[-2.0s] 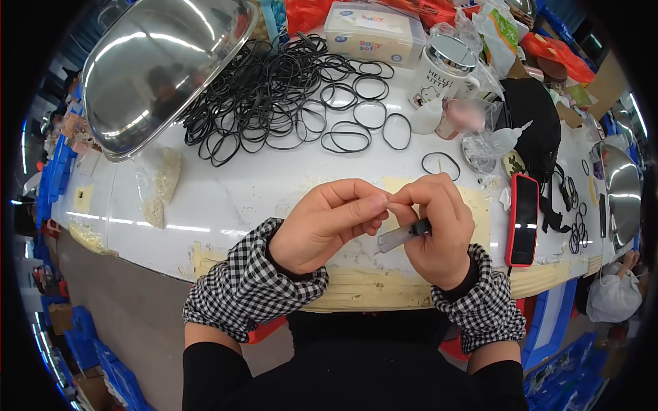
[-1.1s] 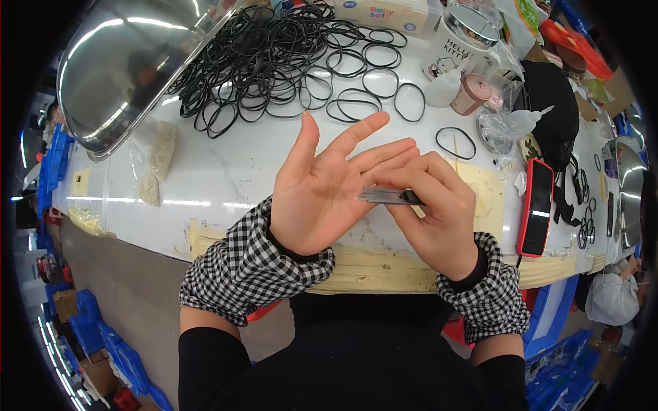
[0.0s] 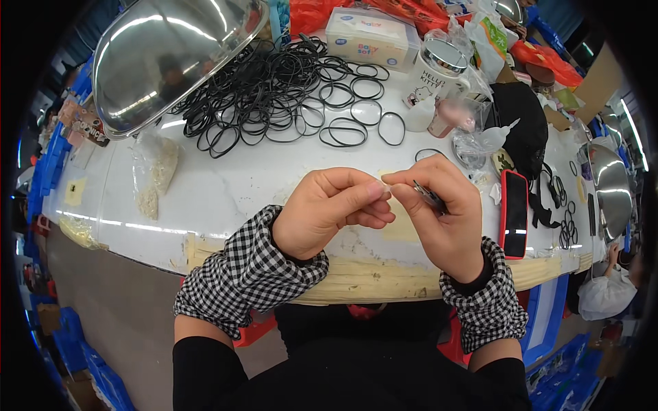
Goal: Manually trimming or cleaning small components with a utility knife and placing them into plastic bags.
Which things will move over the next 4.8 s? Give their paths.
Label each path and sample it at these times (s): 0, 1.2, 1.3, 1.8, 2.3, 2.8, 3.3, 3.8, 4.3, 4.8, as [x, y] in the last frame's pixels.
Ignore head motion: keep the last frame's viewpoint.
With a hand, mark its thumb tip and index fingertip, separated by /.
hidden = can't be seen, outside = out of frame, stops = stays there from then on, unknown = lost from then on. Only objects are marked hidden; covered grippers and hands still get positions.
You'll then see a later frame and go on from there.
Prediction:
utility knife with black handle: [431, 198] [483, 169] [482, 165] [475, 164] [454, 161] [445, 162] [401, 176] [394, 197] [401, 176] [396, 180]
pile of small white components: hidden [330, 205] [338, 211] [350, 208] [363, 204] stops
tiny white component: hidden hidden hidden hidden hidden hidden [368, 175] [367, 192] stops
left hand: [370, 184]/[384, 195] [331, 246]/[323, 158] [341, 241]/[343, 161] [385, 226]/[394, 195] [316, 226]/[315, 220] [329, 224]/[328, 216] [350, 172]/[364, 164] [353, 191]/[362, 171] [352, 179]/[366, 191] [353, 178]/[361, 193]
right hand: [408, 196]/[396, 180] [446, 165]/[437, 162] [446, 164]/[437, 160] [441, 162]/[433, 157] [467, 160]/[431, 161] [451, 166]/[423, 171] [380, 189]/[388, 179] [378, 200]/[376, 184] [377, 193]/[380, 192] [373, 196]/[373, 188]

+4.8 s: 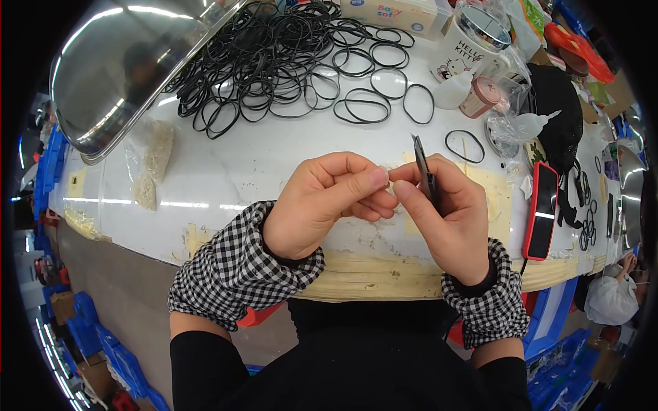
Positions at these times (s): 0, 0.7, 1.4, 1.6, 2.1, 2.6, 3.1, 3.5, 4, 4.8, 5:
utility knife with black handle: [426, 173] [425, 183] [425, 183] [424, 183] [427, 183] [437, 177] [436, 174] [419, 176] [421, 176] [432, 174] [439, 170]
tiny white component: [391, 179] [387, 181] [382, 172] [386, 181] [386, 184] [391, 184] [392, 183] [393, 188] [395, 193] [385, 174] [380, 166]
left hand: [374, 169]/[383, 186] [369, 170]/[381, 181] [370, 164]/[379, 184] [374, 172]/[378, 187] [377, 179]/[377, 190] [379, 187]/[385, 186] [378, 190]/[383, 181] [381, 197]/[392, 178] [375, 198]/[388, 184] [372, 177]/[379, 172] [363, 165]/[374, 167]
right hand: [397, 191]/[397, 179] [394, 193]/[397, 179] [391, 197]/[396, 176] [393, 197]/[394, 176] [393, 196]/[396, 183] [396, 193]/[402, 184] [398, 193]/[401, 183] [406, 187]/[396, 191] stops

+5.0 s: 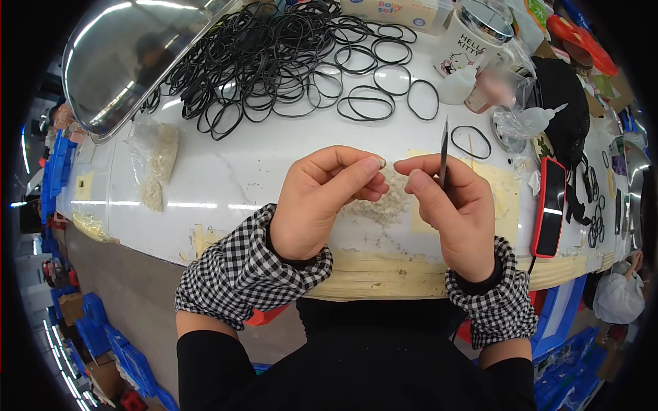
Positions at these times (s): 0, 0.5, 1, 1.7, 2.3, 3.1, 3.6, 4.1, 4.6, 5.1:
utility knife with black handle: [443, 166] [419, 187] [420, 186] [434, 172] [428, 165] [411, 193] [410, 198] [410, 199] [409, 198] [413, 205]
tiny white component: [383, 163] [382, 159] [383, 156] [393, 172] [385, 169] [389, 197] [388, 199] [388, 199] [389, 202] [384, 170]
left hand: [367, 162]/[378, 164] [364, 157]/[378, 160] [361, 155]/[384, 156] [379, 174]/[383, 168] [372, 163]/[386, 173] [382, 183]/[386, 199] [380, 186]/[380, 198] [383, 185]/[385, 197] [382, 187]/[387, 197] [379, 170]/[377, 184]
right hand: [412, 182]/[401, 167] [403, 195]/[393, 163] [405, 194]/[393, 155] [404, 184]/[403, 177] [422, 181]/[411, 167] [385, 205]/[422, 199] [385, 208]/[419, 204] [386, 208]/[419, 203] [381, 210]/[413, 203] [387, 216]/[419, 209]

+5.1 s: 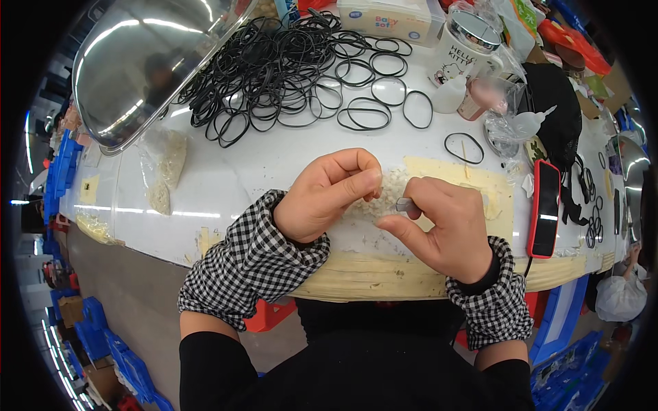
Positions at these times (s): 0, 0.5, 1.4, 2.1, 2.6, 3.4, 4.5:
utility knife with black handle: [407, 207] [388, 215] [426, 206] [422, 205] [420, 219] [425, 224] [400, 195]
tiny white component: [379, 175] [381, 177] [385, 180] [386, 186] [383, 182] [382, 178] [380, 196]
left hand: [375, 175]/[373, 187] [360, 156]/[361, 162] [370, 177]/[383, 186] [373, 178]/[381, 190] [370, 182]/[384, 191] [367, 180]/[382, 184] [371, 185]/[380, 196]
right hand: [383, 217]/[413, 211] [401, 218]/[398, 208] [402, 194]/[396, 182] [400, 194]/[399, 184] [395, 196]/[388, 175] [397, 198]/[390, 176] [377, 206]/[407, 203]

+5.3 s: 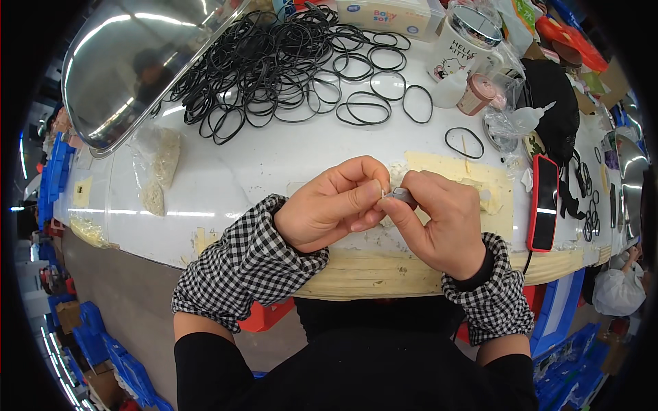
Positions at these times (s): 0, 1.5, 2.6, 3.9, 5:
utility knife with black handle: [402, 194] [442, 184] [416, 177] [402, 197] [402, 199]
tiny white component: [382, 193] [394, 177] [381, 174] [381, 196] hidden
left hand: [374, 181]/[380, 193] [366, 169]/[377, 168] [369, 166]/[379, 181] [373, 184]/[378, 192] unknown
right hand: [381, 204]/[408, 201] [402, 178]/[399, 179] [387, 197]/[407, 182] [378, 208]/[409, 207] [379, 211]/[412, 208]

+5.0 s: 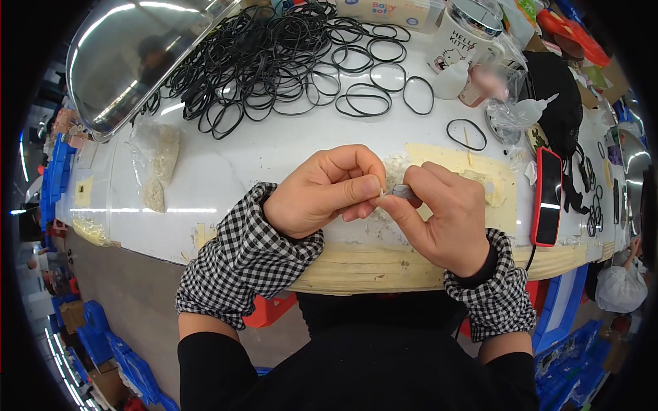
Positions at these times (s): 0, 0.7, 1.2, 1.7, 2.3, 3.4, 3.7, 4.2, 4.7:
utility knife with black handle: [403, 191] [404, 190] [405, 192] [403, 191] [428, 183] [431, 174] [415, 175] [404, 192] [402, 195]
tiny white component: hidden [381, 192] [383, 191] [366, 155] [386, 174] [389, 172] [385, 180] [382, 196] [381, 199]
right hand: [379, 203]/[413, 200] [386, 199]/[418, 196] [381, 202]/[416, 206] [392, 200]/[410, 190] [400, 186]/[398, 176] [394, 184]/[400, 176] [386, 198]/[423, 187] [379, 209]/[413, 202] [386, 208]/[414, 203]

